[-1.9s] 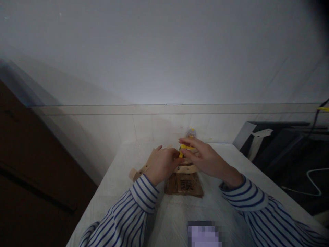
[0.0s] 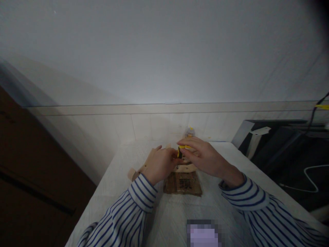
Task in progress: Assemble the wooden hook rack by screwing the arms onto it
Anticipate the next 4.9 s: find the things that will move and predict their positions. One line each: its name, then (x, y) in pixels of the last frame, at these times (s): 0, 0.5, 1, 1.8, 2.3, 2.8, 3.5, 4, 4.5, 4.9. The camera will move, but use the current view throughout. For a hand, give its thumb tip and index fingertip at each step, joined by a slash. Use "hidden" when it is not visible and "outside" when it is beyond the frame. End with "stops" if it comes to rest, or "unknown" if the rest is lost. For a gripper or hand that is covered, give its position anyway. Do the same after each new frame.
right hand: (182, 149)/(175, 145) (183, 148)/(179, 147) (182, 148)/(180, 146) (183, 148)/(176, 144) (183, 149)/(180, 146) (182, 149)/(181, 148) (183, 149)/(176, 143) (183, 148)/(180, 147) (182, 148)/(181, 148) (182, 148)/(178, 144)

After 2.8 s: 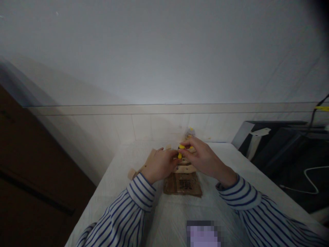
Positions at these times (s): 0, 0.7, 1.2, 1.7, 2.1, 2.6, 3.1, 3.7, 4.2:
right hand: (181, 149)/(180, 149) (182, 149)/(175, 144) (181, 149)/(179, 148) (181, 149)/(180, 149) (181, 149)/(177, 145) (181, 149)/(176, 146) (180, 149)/(180, 148) (180, 149)/(178, 146) (181, 148)/(177, 145)

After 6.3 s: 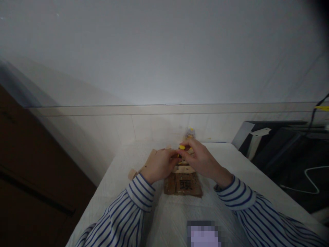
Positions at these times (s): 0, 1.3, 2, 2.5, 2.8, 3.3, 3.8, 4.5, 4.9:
right hand: (179, 150)/(181, 149) (179, 149)/(177, 146) (177, 149)/(175, 147) (179, 150)/(172, 147) (179, 150)/(177, 148) (179, 150)/(181, 150) (178, 150)/(176, 142) (178, 150)/(180, 149) (179, 149)/(181, 149)

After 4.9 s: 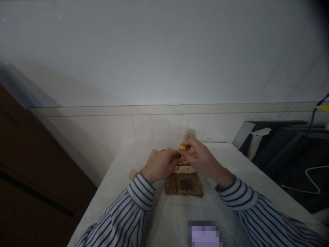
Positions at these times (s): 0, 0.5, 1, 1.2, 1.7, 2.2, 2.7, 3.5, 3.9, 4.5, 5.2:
right hand: (180, 150)/(181, 149) (180, 150)/(180, 149) (180, 150)/(173, 147) (180, 150)/(174, 148) (179, 151)/(183, 152) (179, 151)/(183, 151) (181, 150)/(175, 144) (180, 151)/(180, 151) (180, 150)/(181, 151) (180, 151)/(174, 145) (178, 151)/(182, 152)

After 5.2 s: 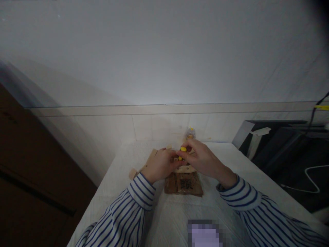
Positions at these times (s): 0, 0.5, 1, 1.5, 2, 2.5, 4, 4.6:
right hand: (178, 151)/(183, 152) (178, 151)/(175, 145) (182, 150)/(174, 146) (181, 149)/(177, 147) (180, 149)/(182, 149) (180, 149)/(182, 149) (180, 150)/(181, 150) (180, 149)/(176, 144)

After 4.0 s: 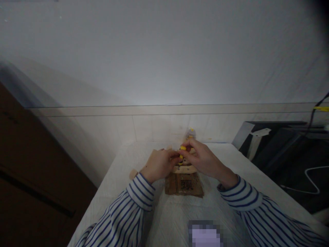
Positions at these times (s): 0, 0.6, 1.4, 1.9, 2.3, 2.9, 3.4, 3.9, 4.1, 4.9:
right hand: (180, 150)/(182, 150) (180, 150)/(176, 144) (180, 150)/(179, 148) (180, 150)/(182, 150) (180, 150)/(182, 150) (182, 151)/(175, 147) (181, 150)/(176, 147) stops

